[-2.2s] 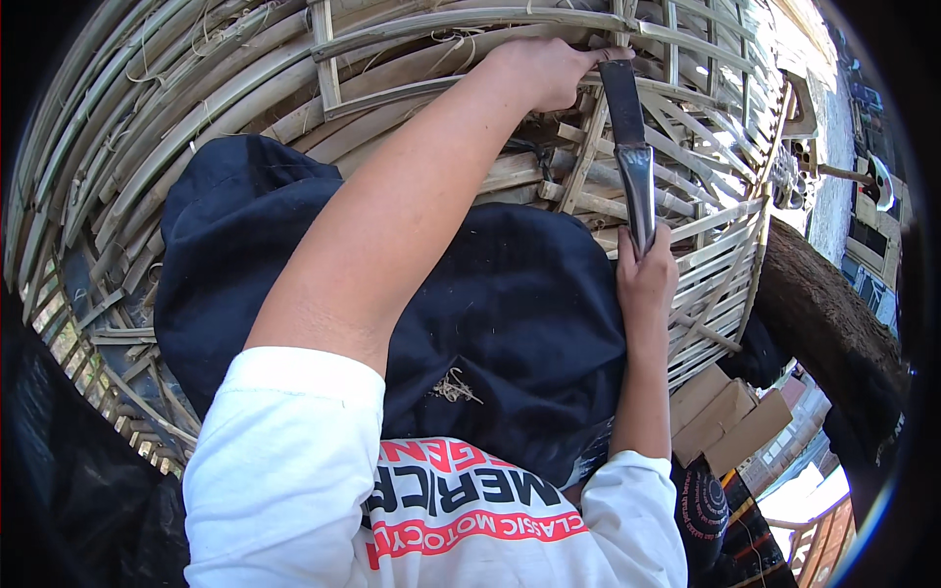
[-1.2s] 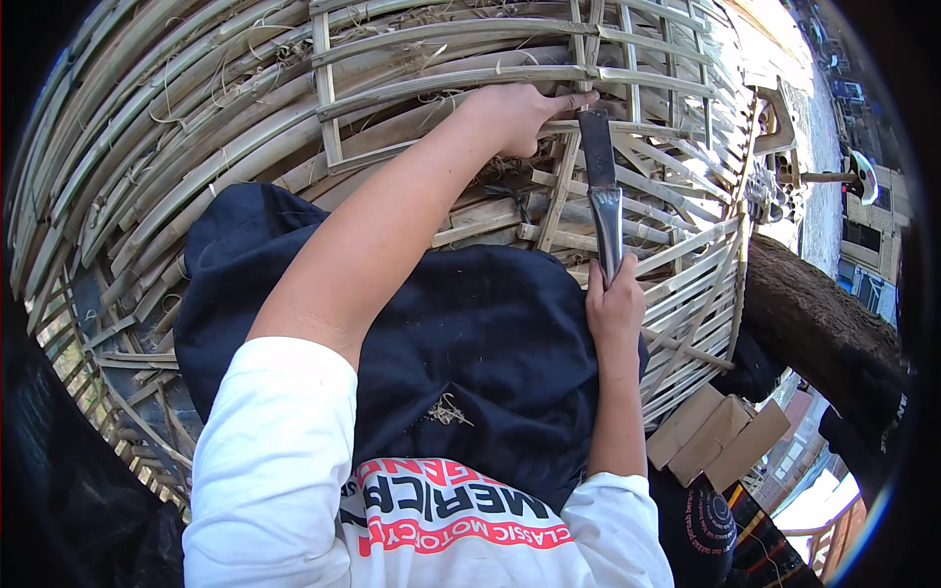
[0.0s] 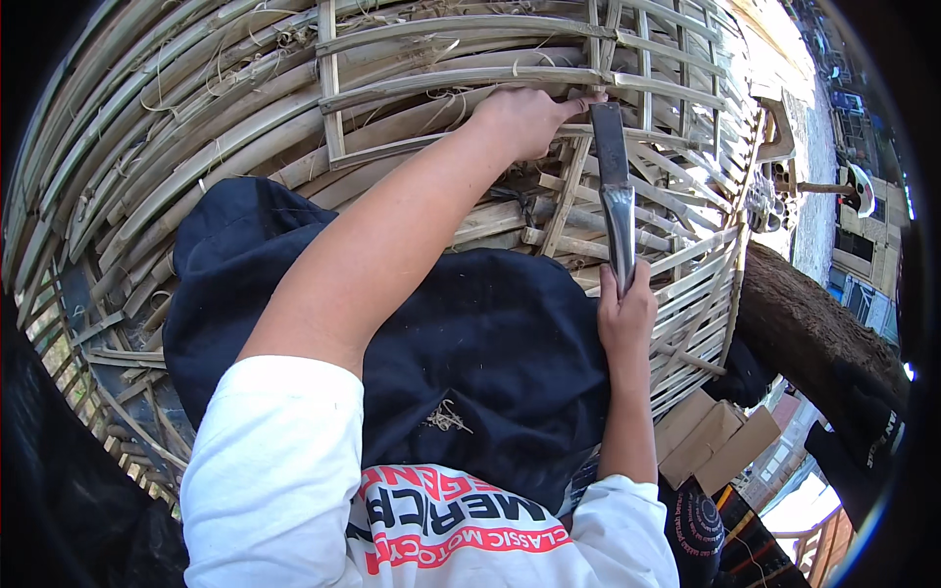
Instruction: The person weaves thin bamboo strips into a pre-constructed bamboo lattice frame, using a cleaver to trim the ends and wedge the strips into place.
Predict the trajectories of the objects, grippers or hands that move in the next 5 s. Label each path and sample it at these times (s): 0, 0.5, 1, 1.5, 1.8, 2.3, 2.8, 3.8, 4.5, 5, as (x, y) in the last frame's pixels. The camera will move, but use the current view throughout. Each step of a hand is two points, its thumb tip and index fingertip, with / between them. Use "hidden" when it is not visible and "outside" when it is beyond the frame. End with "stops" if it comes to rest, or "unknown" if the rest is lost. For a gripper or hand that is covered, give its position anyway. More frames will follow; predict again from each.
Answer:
steel cleaver with metal handle: (616, 191) (613, 204) (681, 194) (694, 128) (689, 117) (678, 126) (659, 149) (643, 208) (669, 226) (616, 200)
bamboo lattice frame: (529, 32) (528, 34) (544, 39) (570, 30) (561, 28) (560, 20) (552, 9) (540, 29) (539, 37) (535, 53)
left hand: (537, 129)/(606, 104) (534, 131)/(602, 102) (533, 133)/(604, 100) (526, 124)/(582, 97) (525, 125)/(577, 101) (530, 125)/(607, 96) (533, 124)/(603, 105) stops
right hand: (611, 272)/(631, 268) (607, 276)/(628, 272) (629, 269)/(637, 272) (623, 146)/(627, 154) (609, 130)/(622, 136) (607, 131)/(619, 135) (621, 211)/(634, 207) (613, 271)/(636, 256) (619, 284)/(645, 269) (618, 272)/(638, 256)

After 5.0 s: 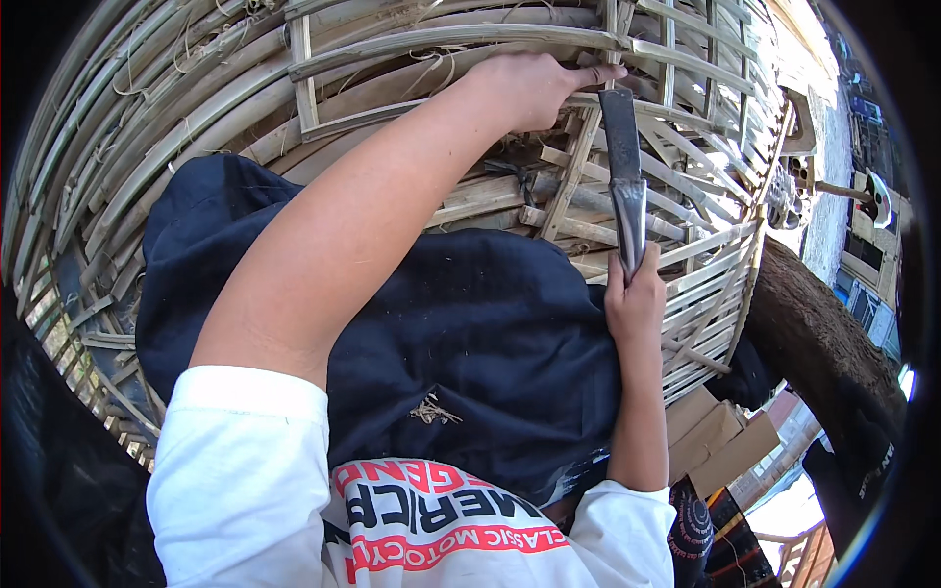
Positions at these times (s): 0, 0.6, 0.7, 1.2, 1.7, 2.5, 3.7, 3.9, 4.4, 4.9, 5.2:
steel cleaver with metal handle: (626, 182) (673, 195) (664, 194) (638, 186) (633, 185) (702, 207) (649, 190) (681, 207) (698, 239) (703, 103) (687, 98)
bamboo lattice frame: (537, 15) (530, 24) (540, 13) (532, 14) (529, 11) (540, 9) (537, 16) (539, 21) outside outside outside
left hand: (545, 100)/(619, 77) (544, 94)/(623, 75) (543, 96)/(622, 76) (546, 96)/(627, 80) (540, 109)/(618, 88) (550, 94)/(629, 75) (543, 94)/(626, 76) (539, 98)/(621, 78) (556, 83)/(638, 65) (545, 72)/(632, 55) (534, 60)/(624, 46)
right hand: (625, 263)/(649, 246) (640, 261)/(660, 253) (641, 254)/(662, 245) (632, 263)/(656, 247) (625, 259)/(651, 245) (642, 261)/(667, 248) (630, 252)/(652, 243) (640, 276)/(660, 268) (646, 274)/(641, 280) (618, 105)/(632, 97) (609, 95)/(629, 89)

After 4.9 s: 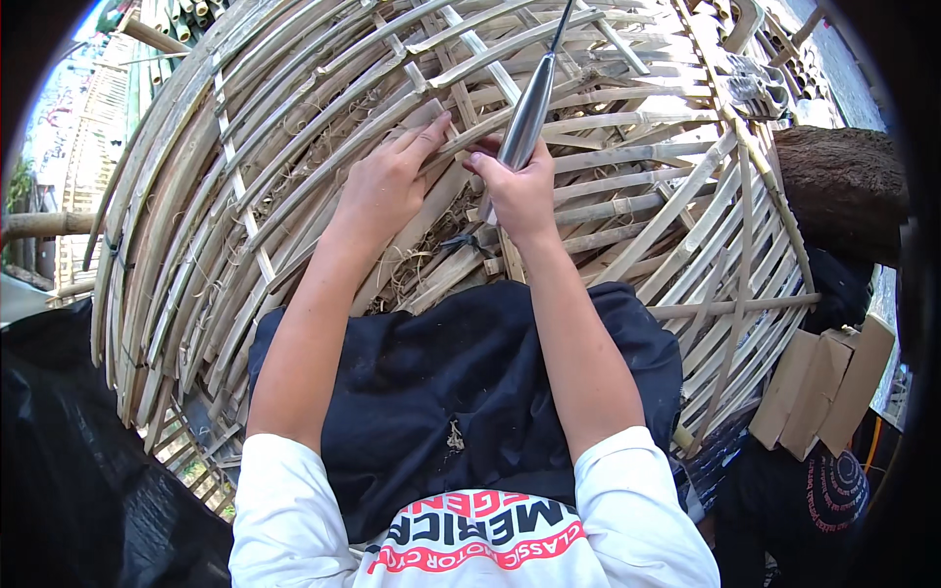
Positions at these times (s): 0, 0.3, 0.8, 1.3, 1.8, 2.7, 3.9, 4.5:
steel cleaver with metal handle: (538, 85) (523, 95) (526, 99) (556, 115) (538, 136) (585, 94) (584, 65) (641, 34)
bamboo lattice frame: (390, 51) (370, 61) (372, 50) (389, 56) (355, 70) (338, 54) (390, 29) (394, 22)
left hand: (412, 171)/(449, 113) (401, 169)/(441, 112) (399, 164)/(435, 107) (401, 204)/(409, 139) (252, 260)/(221, 245) (264, 267)/(260, 241) (294, 212)/(288, 192) (292, 222)/(286, 197)
right hand: (474, 151)/(489, 133) (460, 151)/(478, 131) (452, 144)/(468, 124) (463, 150)/(476, 140) (465, 195)/(486, 183) (515, 180)/(530, 142) (545, 102)/(552, 95) (585, 88)/(591, 62)

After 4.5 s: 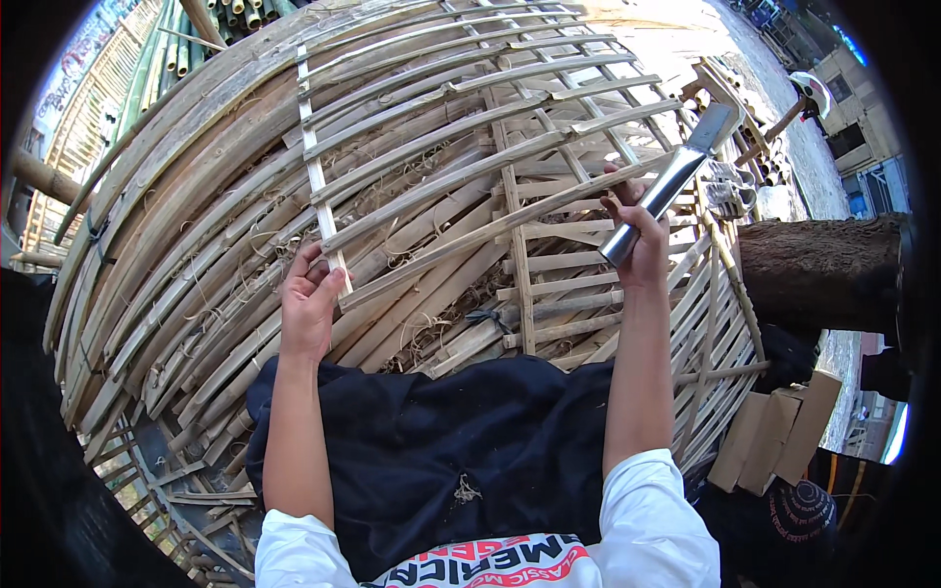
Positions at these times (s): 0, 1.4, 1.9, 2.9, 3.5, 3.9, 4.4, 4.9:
steel cleaver with metal handle: (676, 173) (644, 247) (576, 306) (473, 410) (392, 479) (316, 558) (267, 531) (248, 524)
bamboo lattice frame: (470, 100) (504, 134) stops
left hand: (336, 269)/(328, 241) (374, 279)/(364, 253) (328, 387)/(298, 352) outside outside (362, 562)/(358, 548) (305, 539)/(304, 542) (286, 533)/(297, 547)
right hand: (626, 208)/(633, 186) (604, 273)/(614, 261) (548, 353)/(554, 340) (545, 436)/(540, 423) (466, 501)/(466, 483) outside/(359, 570) (709, 335)/(714, 310) (699, 462)/(714, 461)

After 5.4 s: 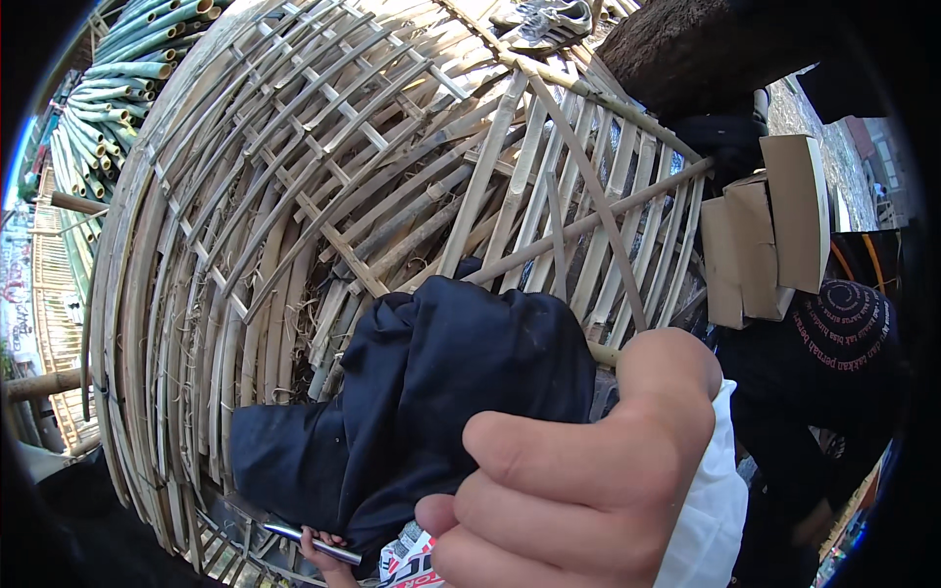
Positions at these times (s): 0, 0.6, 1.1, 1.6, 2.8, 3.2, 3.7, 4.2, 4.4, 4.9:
steel cleaver with metal handle: (282, 531) (283, 532) (294, 530) (298, 527) (290, 527) (347, 424) (365, 402) stops
short flat bamboo strip: (556, 235) (556, 235) (575, 222) (543, 185) hidden hidden hidden hidden hidden hidden
long pale bamboo strip: outside outside outside outside outside outside outside outside outside (370, 581)
left hand: (300, 529)/(312, 533) (300, 532)/(312, 535) (306, 532)/(320, 533) (312, 531)/(325, 530) (319, 540)/(325, 524) (312, 522)/(294, 521) (356, 557)/(347, 564) (367, 561)/(362, 566) (365, 563)/(363, 567) (389, 579)/(389, 584)
right hand: (472, 534)/(529, 525) (472, 374)/(488, 375) (570, 270)/(581, 261) (547, 226)/(540, 204) (367, 566)/(333, 532) (406, 493)/(395, 473) (417, 453)/(410, 437) (416, 447)/(412, 436) stops

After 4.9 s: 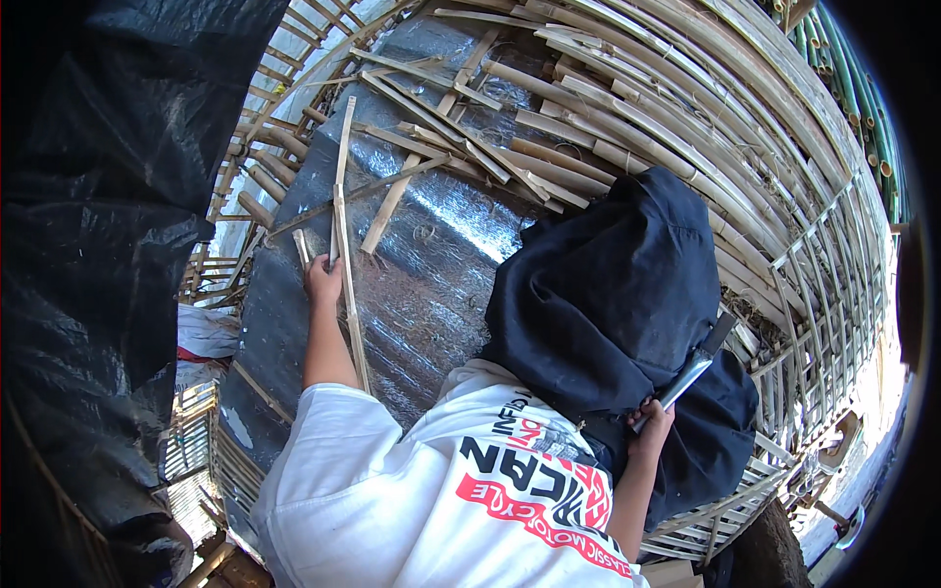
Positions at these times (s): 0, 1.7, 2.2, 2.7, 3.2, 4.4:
steel cleaver with metal handle: (694, 367) (702, 373) (699, 377) (694, 373) (732, 361) (660, 294)
long pale bamboo strip: (344, 243) (415, 209) stops
thin brownish bamboo strip: (359, 193) (359, 193) (363, 196) (242, 151) (694, 145) (694, 268)
left hand: (338, 261)/(325, 256) (330, 253)/(311, 244) (340, 208)/(342, 198) (249, 150)/(245, 143) (584, 212)/(566, 198) (616, 324)/(585, 322)
right hand: (648, 405)/(653, 398) (663, 403)/(668, 397) (659, 406)/(665, 396) (653, 403)/(661, 392) (674, 397)/(683, 389) (652, 356)/(657, 349)

